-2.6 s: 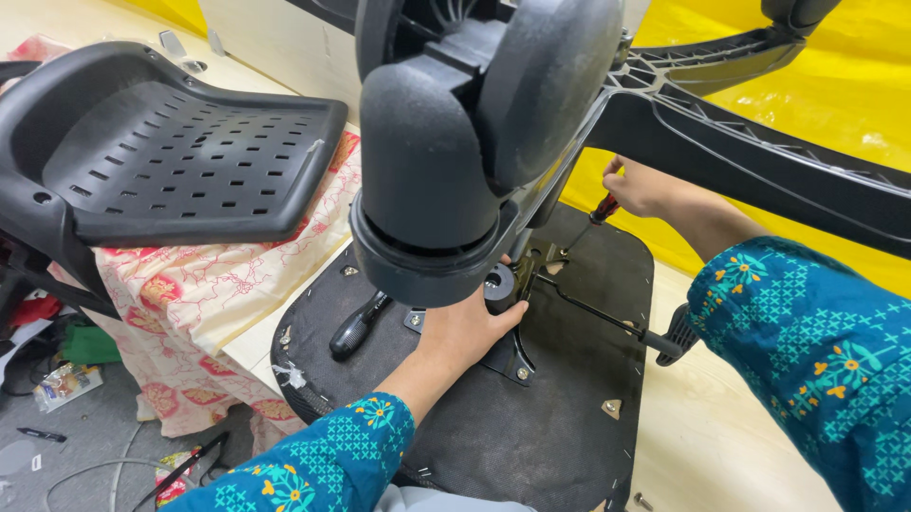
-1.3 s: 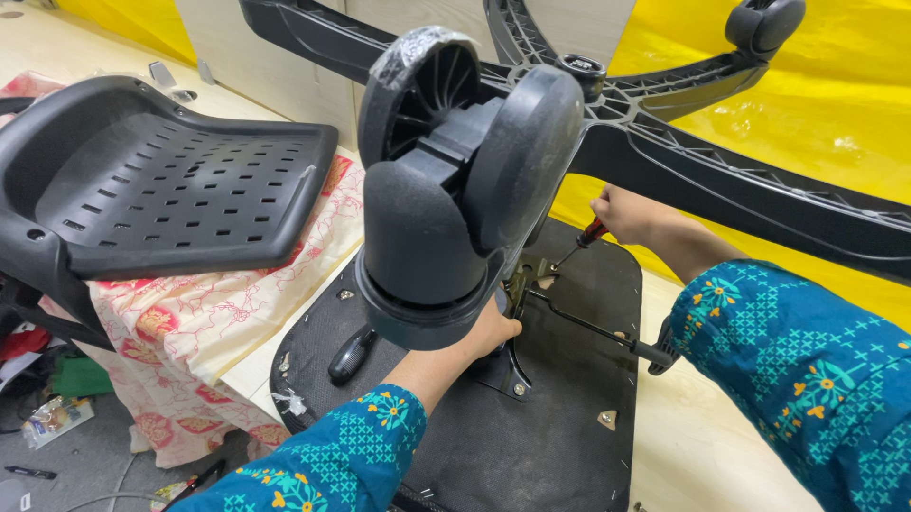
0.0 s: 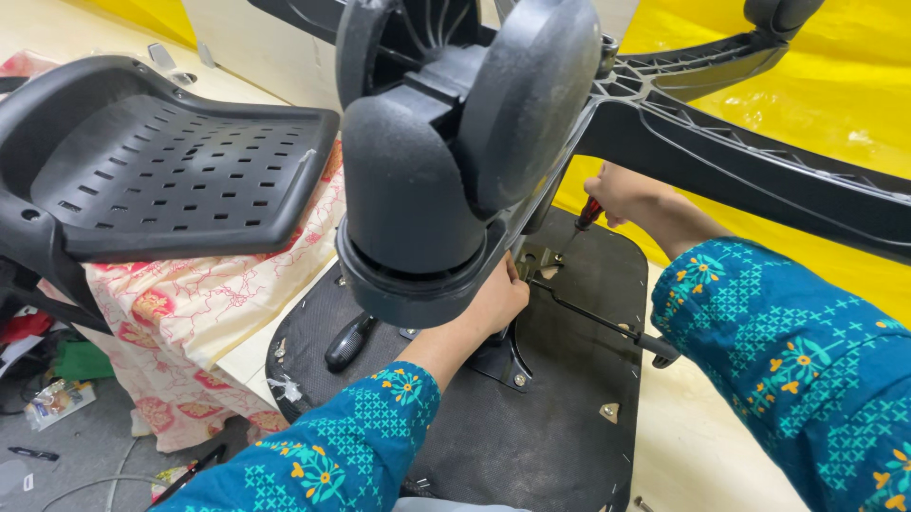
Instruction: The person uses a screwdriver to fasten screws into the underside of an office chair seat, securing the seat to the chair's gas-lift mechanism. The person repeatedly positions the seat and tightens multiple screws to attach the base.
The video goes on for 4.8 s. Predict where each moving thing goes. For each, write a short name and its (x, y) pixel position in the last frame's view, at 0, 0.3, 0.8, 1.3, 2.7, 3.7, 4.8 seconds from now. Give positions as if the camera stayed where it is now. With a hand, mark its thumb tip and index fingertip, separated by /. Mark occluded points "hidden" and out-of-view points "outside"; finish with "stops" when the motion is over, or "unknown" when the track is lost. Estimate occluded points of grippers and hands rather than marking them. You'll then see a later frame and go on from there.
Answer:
left hand: (514, 279)/(509, 278) (514, 280)/(508, 281) (515, 278)/(508, 280) (518, 271)/(506, 268) (522, 276)/(508, 272) (567, 200)/(584, 218) (575, 255)/(558, 267)
right hand: (590, 195)/(604, 203) (579, 183)/(594, 197) (572, 176)/(569, 188) (596, 187)/(596, 189) (601, 207)/(612, 210) (593, 215)/(606, 208) (603, 210)/(606, 181)

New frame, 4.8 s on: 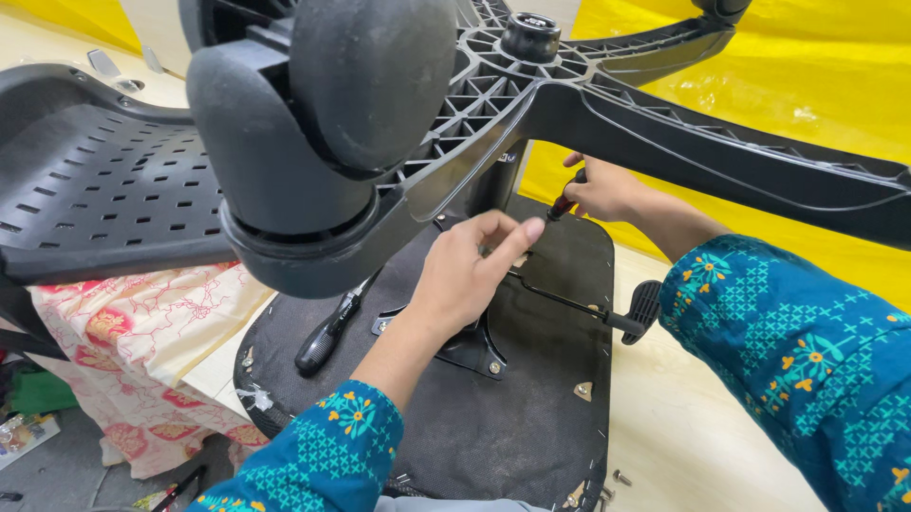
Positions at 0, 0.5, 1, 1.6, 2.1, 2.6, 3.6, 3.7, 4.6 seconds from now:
left hand: (533, 232)/(521, 247) (519, 262)/(493, 269) (513, 258)/(491, 259) (510, 257)/(491, 259) stops
right hand: (567, 193)/(568, 165) (572, 185)/(591, 199) (559, 179)/(562, 174) (560, 179)/(561, 180) (569, 191)/(573, 179) (563, 192)/(563, 174) (563, 198)/(566, 181) (563, 198)/(562, 183) (549, 190)/(556, 188)

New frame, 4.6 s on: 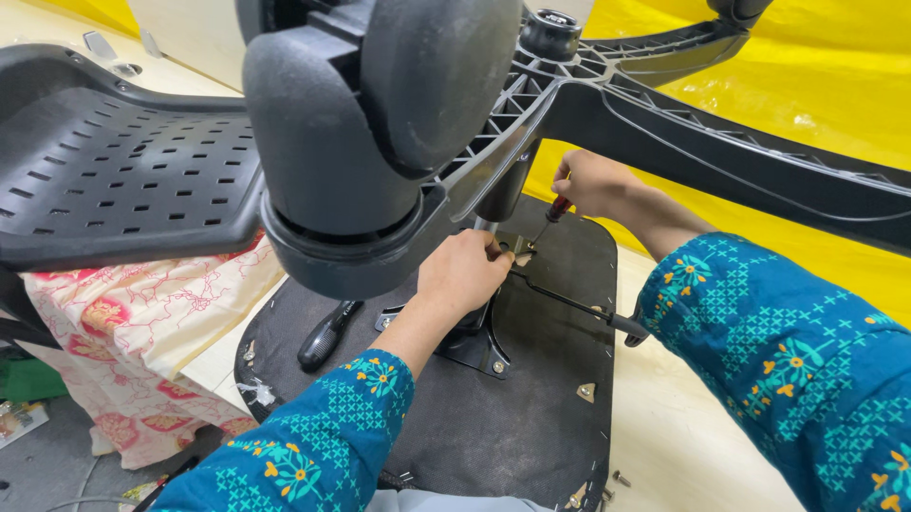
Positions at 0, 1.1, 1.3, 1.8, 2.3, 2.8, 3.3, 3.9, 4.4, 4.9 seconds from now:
red-handled screwdriver: (557, 210) (549, 214) (548, 210) (557, 211) (561, 217) (563, 221) (599, 272) (633, 337) (596, 355) (550, 387)
five-leg chair base with casters: (547, 65) (547, 65) (547, 65) (547, 65) (547, 65) (547, 65) (547, 65) (547, 65) (521, 103) (522, 116)
left hand: (511, 255)/(496, 260) (512, 254)/(496, 261) (512, 254)/(496, 260) (512, 255)/(496, 261) (511, 255)/(496, 260) (508, 251)/(493, 257) (509, 244)/(498, 251) (505, 234)/(496, 241) (499, 255)/(487, 262) (496, 284)/(485, 253)
right hand: (556, 188)/(563, 186) (547, 194)/(553, 171) (552, 191)/(551, 169) (559, 185)/(556, 190) (568, 211)/(569, 184) (580, 194)/(595, 222) (611, 269)/(611, 301) (622, 353)/(611, 366) (585, 380)/(599, 391) (546, 424)/(567, 381)

